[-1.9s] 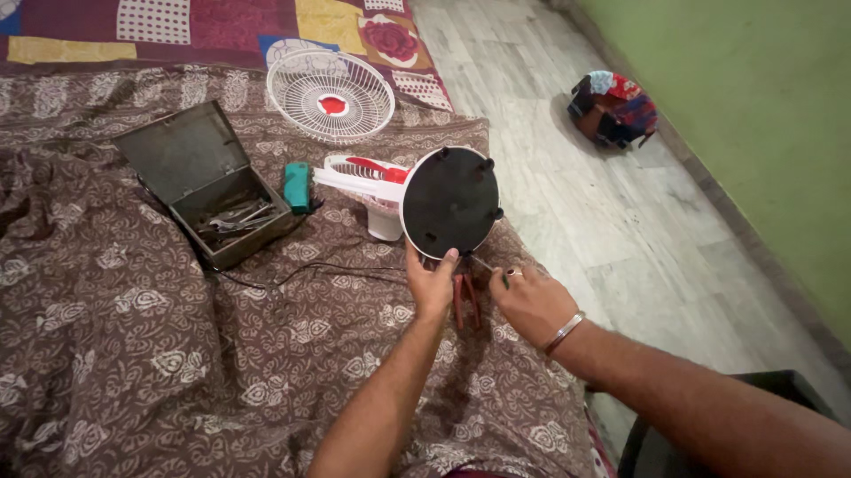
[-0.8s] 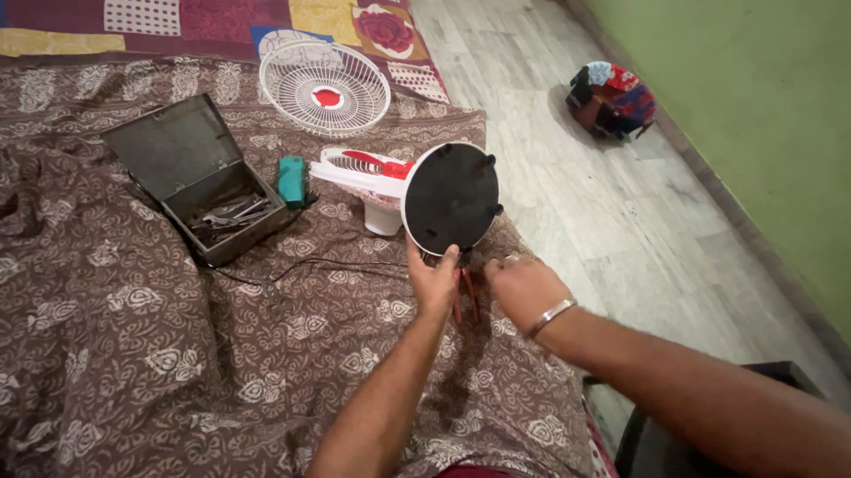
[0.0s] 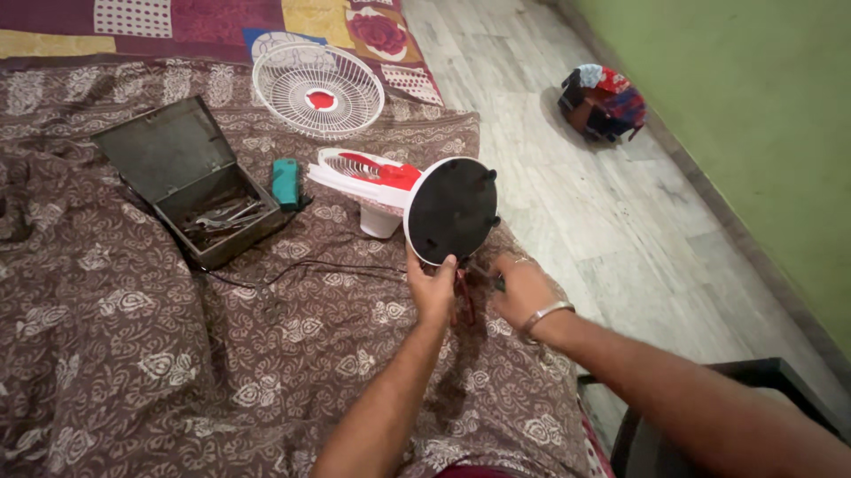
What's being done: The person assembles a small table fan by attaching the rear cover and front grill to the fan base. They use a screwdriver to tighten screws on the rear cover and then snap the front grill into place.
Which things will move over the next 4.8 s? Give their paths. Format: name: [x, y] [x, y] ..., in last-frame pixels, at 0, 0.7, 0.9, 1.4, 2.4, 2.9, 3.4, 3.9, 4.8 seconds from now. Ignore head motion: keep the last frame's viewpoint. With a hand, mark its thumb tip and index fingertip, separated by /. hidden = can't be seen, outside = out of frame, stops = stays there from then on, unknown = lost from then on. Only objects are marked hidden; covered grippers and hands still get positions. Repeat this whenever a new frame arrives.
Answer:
green-handled screwdriver: [496, 280] [489, 285] [491, 293] [483, 289] [481, 282] [478, 283] [511, 299] [483, 242] [486, 265]
left hand: [454, 259]/[418, 232] [446, 262]/[419, 239] [445, 264]/[421, 239] [444, 267]/[423, 246] [439, 264]/[417, 242] [434, 265]/[413, 247] [429, 254]/[402, 235] [422, 248]/[403, 234] [405, 203]/[388, 187]
right hand: [497, 293]/[496, 271] [502, 312]/[497, 290] [490, 302]/[494, 297] [488, 303]/[489, 299] [485, 302]/[485, 293] [481, 293]/[482, 292] [480, 288]/[486, 288] [452, 252]/[459, 240] [453, 228]/[453, 215]

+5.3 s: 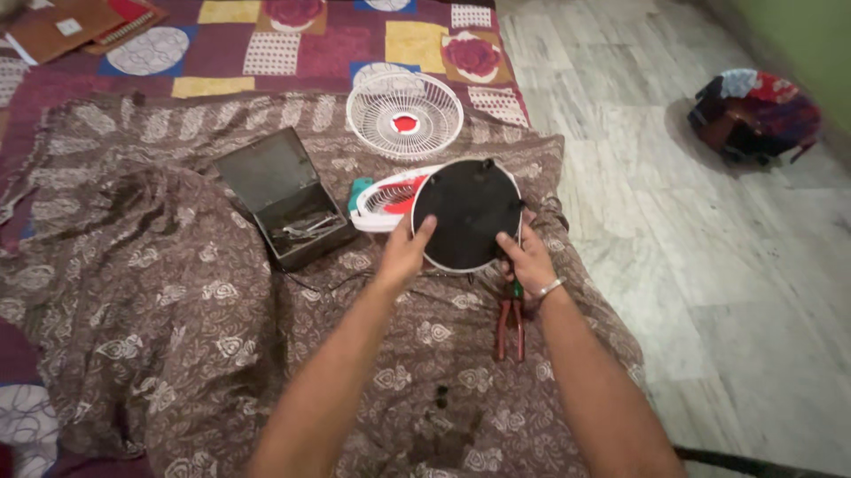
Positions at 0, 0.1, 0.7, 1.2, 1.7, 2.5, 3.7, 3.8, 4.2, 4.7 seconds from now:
white and red table fan with black base: [449, 211] [449, 204] [457, 201] [456, 199] [455, 198] [454, 195] stops
green-handled screwdriver: [516, 279] [523, 276] [463, 357] [482, 361] stops
small black rubber foot: [441, 390] [441, 390] [441, 390] [441, 370] [466, 264] [460, 258] [461, 245] stops
left hand: [433, 219]/[430, 206] [431, 212]/[431, 206] [443, 204]/[435, 197] [440, 204]/[435, 196] [439, 203]/[436, 197] [439, 201]/[436, 196] [438, 200]/[438, 193] [440, 199]/[437, 191] [450, 228]/[416, 188] [456, 241]/[421, 188]
right hand: [499, 236]/[499, 230] [526, 234]/[523, 239] [450, 369]/[454, 360] [440, 376]/[442, 367] [471, 265]/[470, 255] [465, 258]/[466, 250] [459, 252]/[465, 239] [461, 251]/[466, 240] [466, 246]/[469, 243] [470, 249]/[470, 241]

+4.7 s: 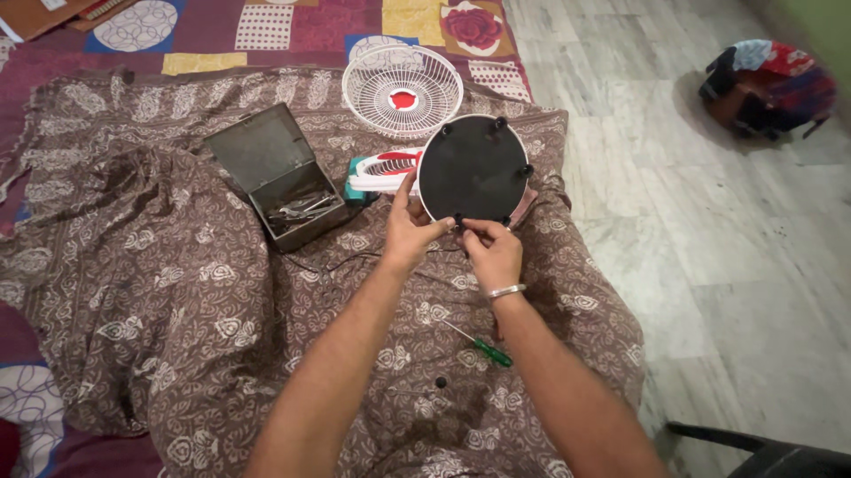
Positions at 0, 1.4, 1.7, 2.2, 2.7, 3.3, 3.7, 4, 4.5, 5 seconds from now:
green-handled screwdriver: [479, 344] [479, 344] [479, 344] [477, 341] [521, 270] [508, 255] [507, 247] [495, 231] [488, 227] [500, 231]
left hand: [451, 224]/[416, 170] [468, 234]/[466, 210] stops
right hand: [466, 231]/[465, 223] [475, 233]/[473, 218] [473, 234]/[472, 218] [485, 349]/[485, 336] [526, 286]/[532, 273] [513, 269]/[517, 253] [513, 257]/[514, 242] [496, 237]/[502, 224] [493, 226]/[509, 222] [505, 241]/[519, 235]

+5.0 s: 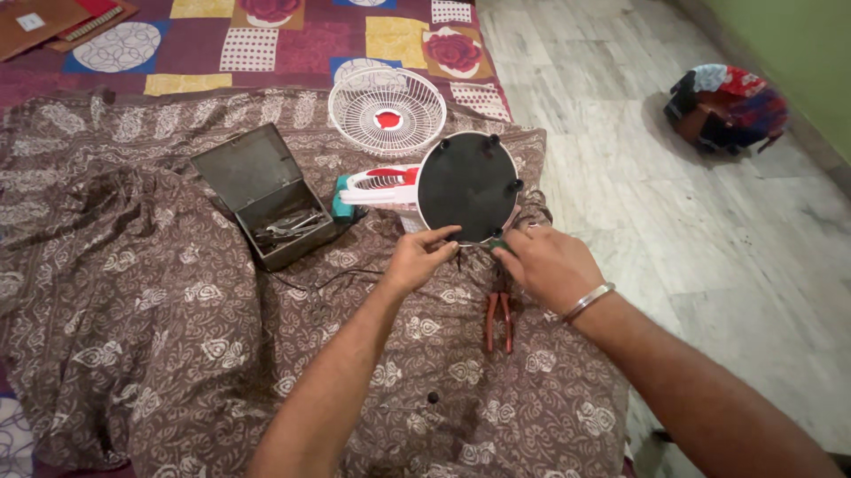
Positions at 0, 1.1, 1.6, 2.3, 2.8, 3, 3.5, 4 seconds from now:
green-handled screwdriver: [495, 243] [483, 242] [489, 245] [476, 247] [481, 247] [490, 252] [479, 244] [475, 246]
right hand: [499, 253]/[512, 247] [505, 259]/[497, 247] [504, 267]/[504, 247] [497, 261]/[496, 251] [510, 263]/[501, 241] [494, 264]/[510, 264] [508, 256]/[495, 234] [504, 262]/[492, 242]

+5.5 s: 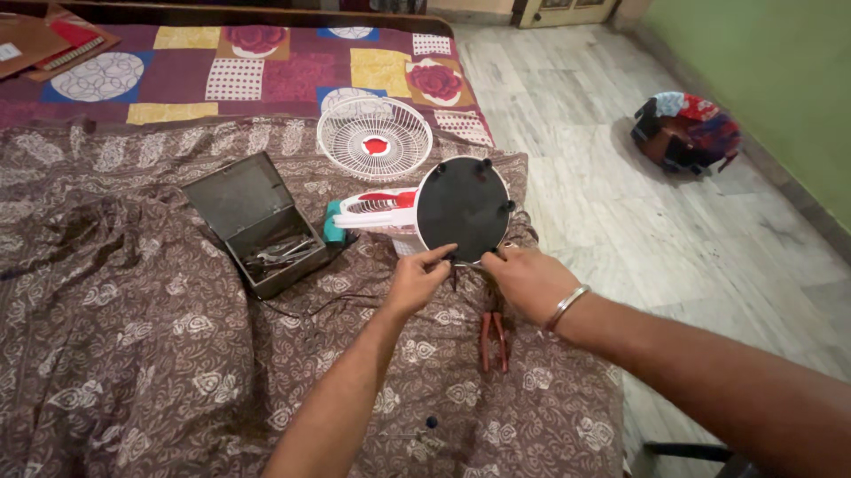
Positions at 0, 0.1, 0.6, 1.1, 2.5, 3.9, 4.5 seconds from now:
left hand: [448, 265]/[452, 247] [447, 265]/[453, 247] [449, 263]/[454, 247] [447, 263]/[453, 248] [460, 278]/[457, 251] stops
right hand: [503, 281]/[495, 267] [499, 279]/[494, 266] [497, 280]/[497, 268] [499, 282]/[499, 271] [503, 292]/[496, 277] [484, 285]/[492, 277] [484, 289]/[485, 275]

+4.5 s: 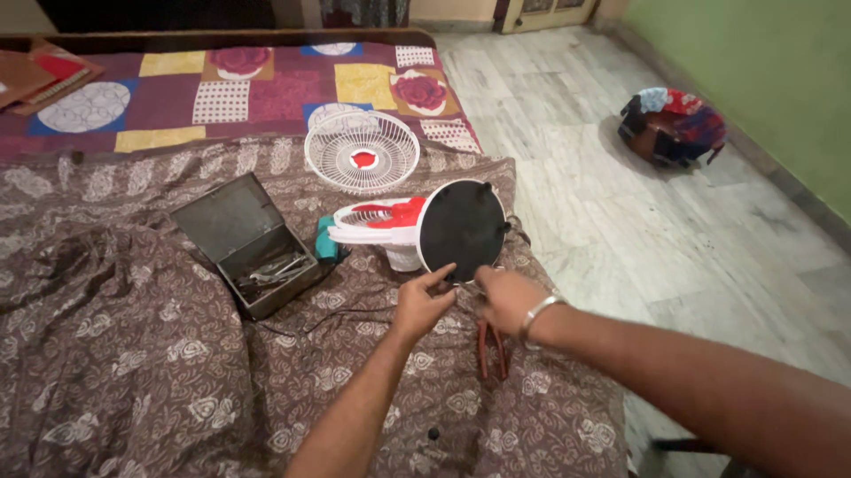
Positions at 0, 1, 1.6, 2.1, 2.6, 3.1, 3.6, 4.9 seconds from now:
green-handled screwdriver: [477, 284] [475, 282] [476, 280] [473, 283] [461, 285] [458, 285] [495, 326] [483, 382]
left hand: [455, 291]/[452, 263] [457, 290]/[452, 262] [457, 291]/[451, 261] [455, 292]/[450, 265] [457, 295]/[451, 267] [453, 291]/[447, 264] [451, 285]/[449, 267] [442, 275]/[440, 247]
right hand: [478, 298]/[479, 283] [479, 290]/[483, 285] [476, 290]/[478, 282] [474, 291]/[476, 288] [478, 302]/[475, 296] [478, 306]/[479, 297] [496, 326]/[492, 320] [446, 450]/[442, 441]

